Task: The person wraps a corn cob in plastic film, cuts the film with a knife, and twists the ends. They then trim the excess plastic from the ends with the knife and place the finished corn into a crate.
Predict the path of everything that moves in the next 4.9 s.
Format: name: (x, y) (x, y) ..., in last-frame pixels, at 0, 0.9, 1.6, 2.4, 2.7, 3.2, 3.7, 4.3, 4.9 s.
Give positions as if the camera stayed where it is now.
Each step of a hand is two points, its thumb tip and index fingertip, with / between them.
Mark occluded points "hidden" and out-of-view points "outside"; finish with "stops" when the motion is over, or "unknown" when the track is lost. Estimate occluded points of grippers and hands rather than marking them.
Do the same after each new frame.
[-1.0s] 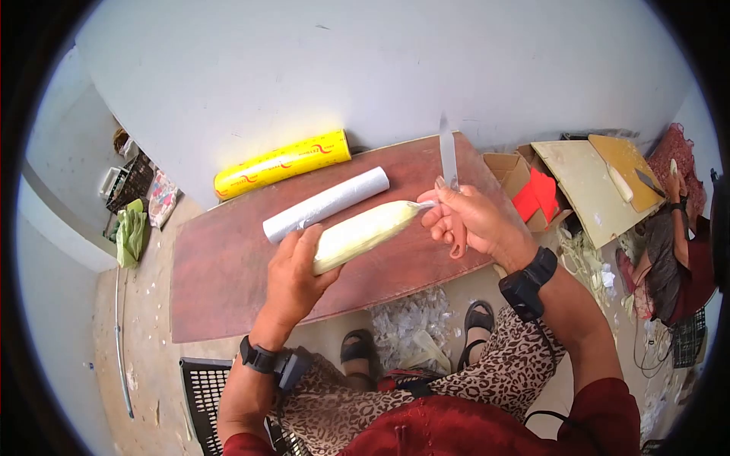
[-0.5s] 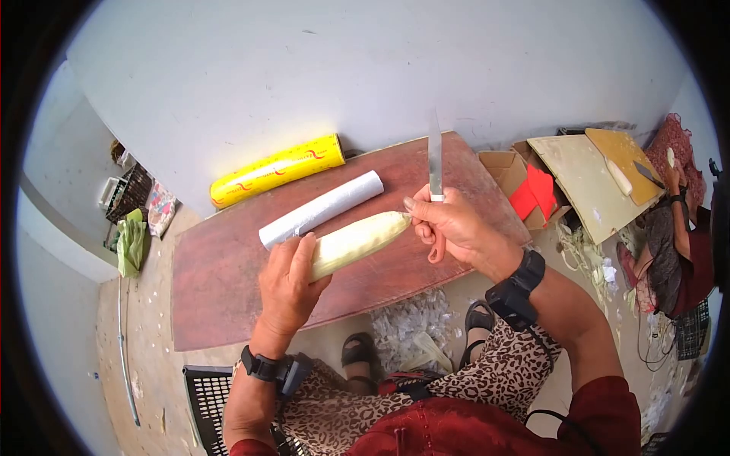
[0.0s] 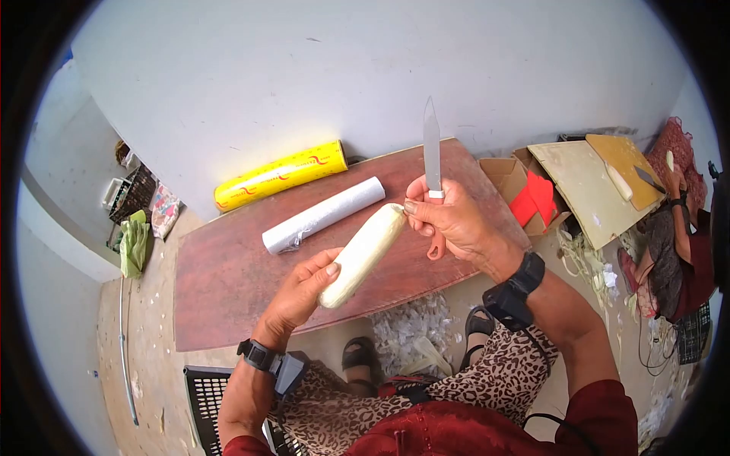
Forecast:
plastic-wrapped corn cob: (364, 255) (351, 240) (361, 247) (364, 265) (366, 268) (369, 257) (366, 278) (383, 266) (369, 230)
knife with salmon-colored handle: (433, 180) (430, 191) (436, 181) (428, 180) (424, 187) (434, 179) (420, 188) (432, 193) (442, 199)
left hand: (338, 265)/(351, 258) (346, 276)/(326, 240) (353, 275)/(349, 254) (356, 279)/(359, 252) (374, 301)/(364, 262) (368, 275)/(365, 245) (385, 304)/(371, 263) (388, 285)/(397, 247) (365, 252)/(377, 213)
right hand: (408, 204)/(409, 197) (422, 171)/(412, 207) (408, 200)/(413, 190) (403, 214)/(405, 198) (400, 221)/(403, 205) (408, 208)/(413, 193) (395, 226)/(398, 215) (413, 222)/(415, 214) (416, 219)/(421, 219)

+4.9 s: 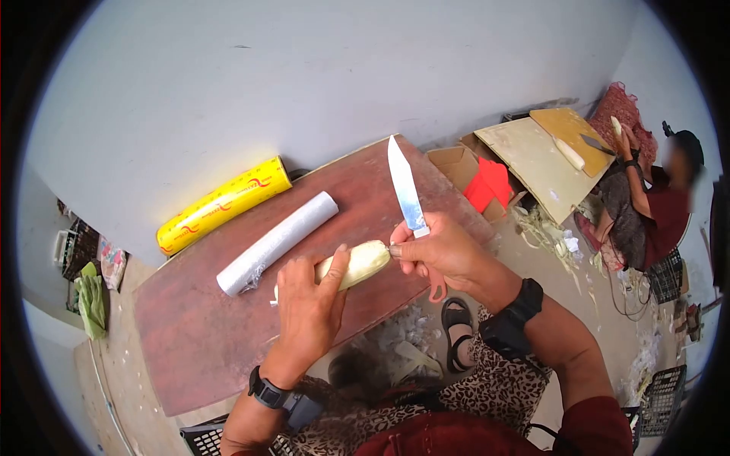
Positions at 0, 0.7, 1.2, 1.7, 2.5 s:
plastic-wrapped corn cob: (340, 268) (313, 315) (307, 307) (214, 392) outside
knife with salmon-colored handle: (415, 219) (357, 223) (349, 290) (290, 308) (312, 287)
left hand: (340, 291)/(346, 250) (317, 322)/(312, 283) (328, 333)/(288, 295) (243, 410)/(193, 387) outside
right hand: (391, 247)/(395, 245) (338, 259)/(331, 255) (335, 293)/(317, 281) (292, 347)/(266, 305) (322, 321)/(315, 307)

